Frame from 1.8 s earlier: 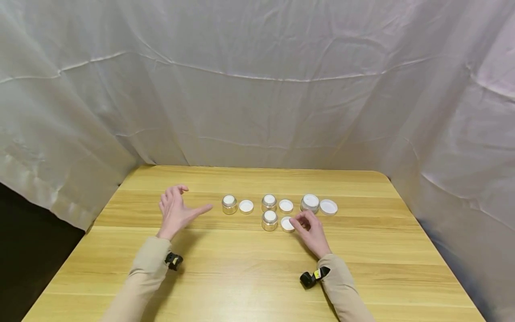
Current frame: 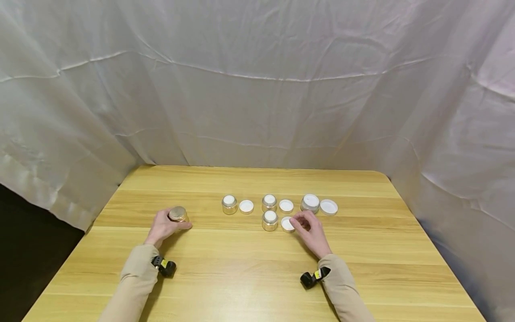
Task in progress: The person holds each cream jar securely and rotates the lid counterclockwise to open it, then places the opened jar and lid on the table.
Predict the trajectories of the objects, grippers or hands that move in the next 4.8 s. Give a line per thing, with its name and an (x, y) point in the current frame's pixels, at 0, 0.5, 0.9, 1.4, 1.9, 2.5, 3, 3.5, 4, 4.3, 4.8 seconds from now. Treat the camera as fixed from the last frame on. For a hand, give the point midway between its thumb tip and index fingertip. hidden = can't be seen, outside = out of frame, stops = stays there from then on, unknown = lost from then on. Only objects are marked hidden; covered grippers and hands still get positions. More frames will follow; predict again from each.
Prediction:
small gold cream jar: (179, 218) (181, 213) (184, 209) (188, 207) (205, 207) (224, 209) (229, 211) (241, 221) (248, 226) stops
gold jar lid with white lining: (177, 212) (179, 207) (183, 202) (186, 199) (203, 197) (225, 199) (232, 200) (245, 214) (255, 221) (258, 220) (261, 221)
left hand: (189, 219) (192, 211) (194, 208) (196, 196) (207, 195) (224, 198) (227, 198) (241, 207) (252, 213) (254, 213) (257, 215)
right hand: (293, 221) (293, 221) (293, 220) (293, 220) (293, 220) (293, 220) (295, 219) (300, 211) (273, 210) (259, 220) (257, 221)

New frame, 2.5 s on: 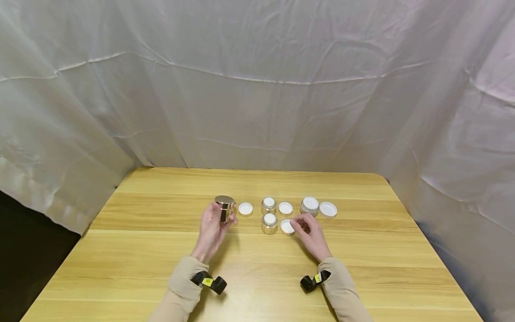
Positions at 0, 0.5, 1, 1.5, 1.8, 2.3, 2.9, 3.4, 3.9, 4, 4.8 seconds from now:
small gold cream jar: (224, 212) (229, 213) (241, 224) (248, 228) stops
gold jar lid with white lining: (224, 201) (232, 203) (245, 217) (255, 224) (259, 222) stops
left hand: (224, 200) (227, 201) (241, 210) (252, 215) (254, 216) (257, 218) stops
right hand: (293, 223) (294, 222) (300, 213) (273, 213) (259, 222) stops

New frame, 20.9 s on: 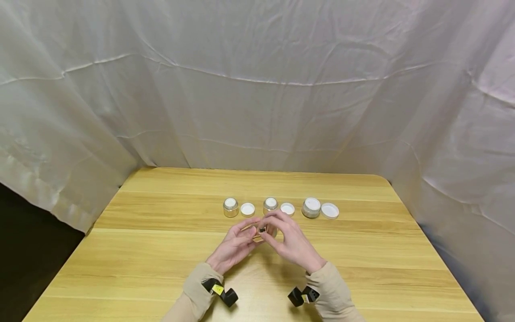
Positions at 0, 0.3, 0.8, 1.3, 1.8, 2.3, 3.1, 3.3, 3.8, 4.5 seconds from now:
small gold cream jar: (256, 233) (256, 232) (256, 232) (256, 232) (257, 229) (257, 225) (246, 217) (240, 215) (231, 215) (227, 216)
gold jar lid with white lining: (265, 229) (265, 226) (265, 229) (265, 229) (268, 226) (272, 223) (265, 218) (263, 220) (254, 230) (245, 236)
left hand: (259, 226) (259, 225) (259, 226) (259, 225) (257, 222) (255, 218) (243, 213) (240, 213) (238, 215) (232, 216)
right hand: (261, 232) (263, 225) (263, 231) (264, 231) (266, 230) (268, 226) (266, 220) (264, 222) (252, 228) (243, 236)

